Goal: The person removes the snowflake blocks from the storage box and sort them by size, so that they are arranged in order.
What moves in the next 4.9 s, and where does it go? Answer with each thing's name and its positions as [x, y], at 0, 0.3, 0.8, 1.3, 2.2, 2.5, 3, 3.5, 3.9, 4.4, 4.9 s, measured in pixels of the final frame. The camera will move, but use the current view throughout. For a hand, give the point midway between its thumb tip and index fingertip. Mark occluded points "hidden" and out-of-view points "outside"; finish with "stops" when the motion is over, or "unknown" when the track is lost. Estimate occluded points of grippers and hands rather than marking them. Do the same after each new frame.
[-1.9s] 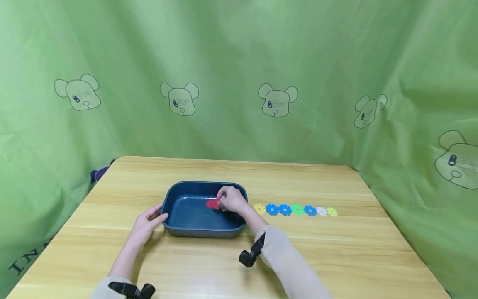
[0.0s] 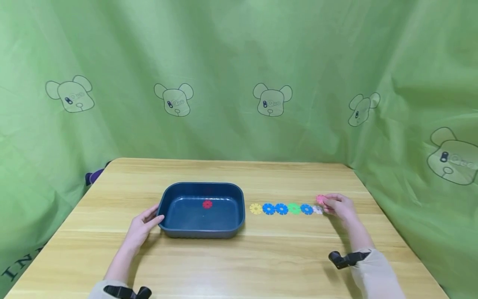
red snowflake block: [321, 200] [333, 201] [340, 207] stops
right hand: [332, 198] [344, 200] [351, 207] [353, 208] [347, 203] [327, 190] [283, 180] [248, 185] [227, 189] [220, 196] [217, 206]

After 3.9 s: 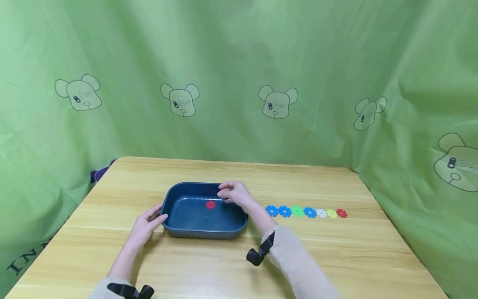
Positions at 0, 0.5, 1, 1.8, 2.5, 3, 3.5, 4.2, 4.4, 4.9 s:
red snowflake block: [211, 205] [211, 205] [209, 208] [211, 210] [222, 202] [251, 197] [283, 198] [334, 204] [343, 207] [356, 213]
right hand: [231, 190] [223, 197] [220, 207] [223, 208] [234, 200] [262, 195] [295, 196] [344, 201] [354, 203] [368, 212]

